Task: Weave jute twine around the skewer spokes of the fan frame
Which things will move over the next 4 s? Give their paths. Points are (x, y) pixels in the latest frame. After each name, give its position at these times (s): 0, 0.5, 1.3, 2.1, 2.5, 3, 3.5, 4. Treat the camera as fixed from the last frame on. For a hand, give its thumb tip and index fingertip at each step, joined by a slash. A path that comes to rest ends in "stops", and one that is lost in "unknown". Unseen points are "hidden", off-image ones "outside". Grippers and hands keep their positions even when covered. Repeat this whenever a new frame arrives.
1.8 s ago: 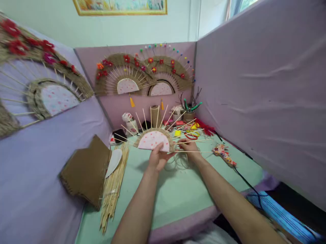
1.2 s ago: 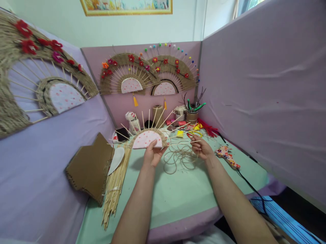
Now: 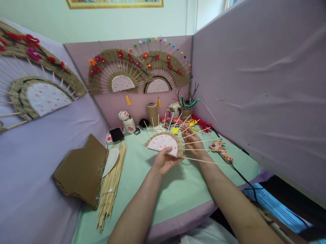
semicircular fan frame with skewer spokes: (164, 142) (164, 141) (158, 140) (158, 139) (162, 140) (165, 143) (164, 142) (161, 142)
left hand: (172, 148)/(177, 144) (172, 149)/(178, 144) (166, 146)/(171, 140) (167, 147)/(170, 142) (169, 148)/(174, 143) (172, 152)/(177, 143) (171, 154)/(176, 143) (168, 151)/(173, 140)
right hand: (185, 134)/(188, 127) (185, 134)/(187, 128) (193, 131)/(197, 127) (204, 128)/(206, 124) (186, 134)/(187, 126) (179, 138)/(180, 128) (183, 134)/(185, 127) (195, 131)/(197, 125)

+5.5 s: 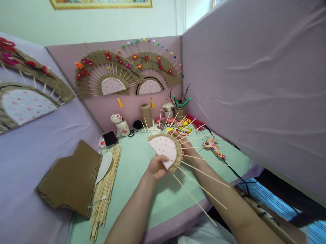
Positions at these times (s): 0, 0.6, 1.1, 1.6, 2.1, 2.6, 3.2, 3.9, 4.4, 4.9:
semicircular fan frame with skewer spokes: (165, 147) (159, 147) (158, 147) (159, 146) (162, 149) (165, 150) (149, 150) (152, 152) (155, 154) (155, 155)
loose length of jute twine: (183, 147) (178, 147) (179, 148) (182, 149) (182, 148) (182, 145) (173, 142) (178, 142) (175, 145) (177, 149)
left hand: (169, 160)/(175, 147) (158, 155)/(162, 141) (158, 158)/(164, 140) (158, 155)/(166, 139) (159, 158)/(169, 142) (162, 161)/(170, 144) (139, 145)/(147, 139) unknown
right hand: (173, 139)/(172, 132) (173, 138)/(173, 132) (180, 135)/(181, 129) (196, 127)/(200, 126) (196, 128)/(197, 124) (170, 135)/(172, 129) (162, 133)/(162, 127) (166, 133)/(167, 126) (165, 133)/(165, 127) (181, 123)/(183, 121)

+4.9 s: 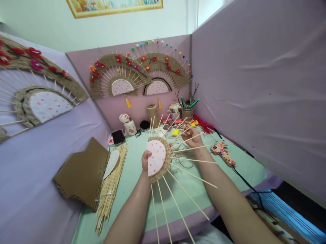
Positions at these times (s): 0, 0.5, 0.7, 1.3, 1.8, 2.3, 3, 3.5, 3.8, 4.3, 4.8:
semicircular fan frame with skewer spokes: (158, 156) (160, 156) (162, 157) (163, 158) (163, 157) (162, 159) (165, 164) (167, 165) (165, 165) (168, 169) (168, 170)
loose length of jute twine: (182, 151) (185, 151) (185, 151) (188, 145) (188, 146) (185, 144) (186, 145) (185, 145) (179, 145) (181, 144) (182, 142)
left hand: (152, 152)/(166, 141) (155, 153)/(168, 143) (156, 153)/(170, 144) (156, 156)/(166, 144) (157, 157)/(163, 145) (150, 145)/(157, 145) (155, 150)/(162, 149) (157, 153)/(164, 151) (157, 154)/(165, 152) (162, 155)/(169, 154) (162, 157)/(169, 154)
right hand: (187, 125)/(189, 123) (198, 121)/(199, 119) (196, 121)/(195, 117) (167, 139)/(166, 132) (166, 136)/(166, 131) (166, 137)/(167, 131) (165, 139)/(164, 132) (169, 135)/(170, 130) (180, 127)/(181, 126) (193, 122)/(194, 120) (169, 136)/(170, 131)

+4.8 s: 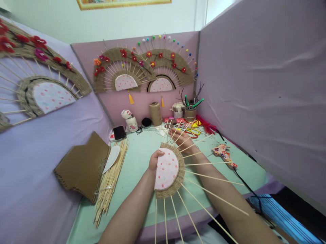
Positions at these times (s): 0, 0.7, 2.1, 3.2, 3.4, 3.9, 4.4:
semicircular fan frame with skewer spokes: (169, 168) (171, 168) (179, 175) stops
loose length of jute twine: (183, 141) (191, 148) (176, 143) (188, 145) (189, 145) (187, 145) (185, 145)
left hand: (163, 155)/(170, 152) (166, 152)/(174, 152) (174, 152)/(182, 156) (172, 149)/(180, 151) (170, 147)/(181, 150) (171, 149)/(177, 150) (171, 149)/(172, 145)
right hand: (171, 135)/(172, 129) (166, 138)/(166, 133) (186, 125)/(187, 123) (163, 147)/(163, 140) (163, 146)/(163, 139) (163, 146)/(163, 139) (166, 142)/(166, 137)

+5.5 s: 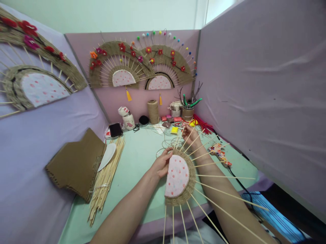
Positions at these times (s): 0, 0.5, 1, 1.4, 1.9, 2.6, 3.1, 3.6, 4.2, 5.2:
semicircular fan frame with skewer spokes: (180, 176) (170, 166) (163, 159) (155, 156) (156, 159) (166, 167) (168, 169) (170, 173) (167, 170) (170, 172)
loose length of jute twine: (172, 142) (178, 141) (178, 146) (175, 154) (176, 153) (182, 145) (180, 140) (172, 139) (173, 142) (175, 143)
left hand: (174, 152)/(172, 148) (164, 144)/(162, 141) (154, 140)/(152, 137) (143, 138)/(144, 136) (144, 137)/(145, 137) (158, 141)/(159, 143) (159, 142)/(159, 143) (166, 147)/(163, 145) (162, 144)/(160, 144) (166, 146)/(164, 146)
right hand: (185, 126)/(187, 124) (188, 128)/(191, 126) (186, 132)/(189, 131) (175, 144)/(175, 142) (175, 142)/(174, 140) (161, 144)/(159, 138) (163, 146)/(165, 146) (167, 148)/(167, 148) (179, 128)/(183, 132) (185, 125)/(186, 129)

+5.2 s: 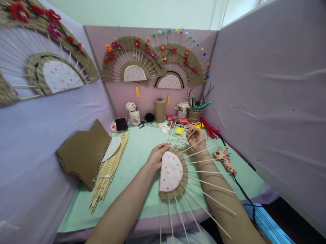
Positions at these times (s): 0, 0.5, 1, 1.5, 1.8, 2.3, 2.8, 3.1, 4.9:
semicircular fan frame with skewer spokes: (173, 171) (165, 159) (168, 167) (164, 161) (164, 161) (165, 165) (165, 161) (162, 156) (163, 152)
loose length of jute twine: (180, 143) (181, 142) (180, 141) (180, 150) (181, 149) (180, 143) stops
left hand: (171, 145)/(169, 145) (157, 137)/(156, 136) (166, 147)/(166, 145) (161, 143)/(161, 137) (160, 142)/(161, 137) (163, 145)/(164, 140) (161, 143)/(162, 139) (157, 139)/(156, 135) (158, 145)/(160, 141)
right hand: (192, 126)/(193, 131) (168, 143)/(168, 142) (170, 154)/(167, 149) (176, 141)/(176, 140) (182, 135)/(185, 139) (193, 125)/(193, 127) (192, 125)/(193, 128) (175, 139)/(176, 139) (177, 135)/(177, 137)

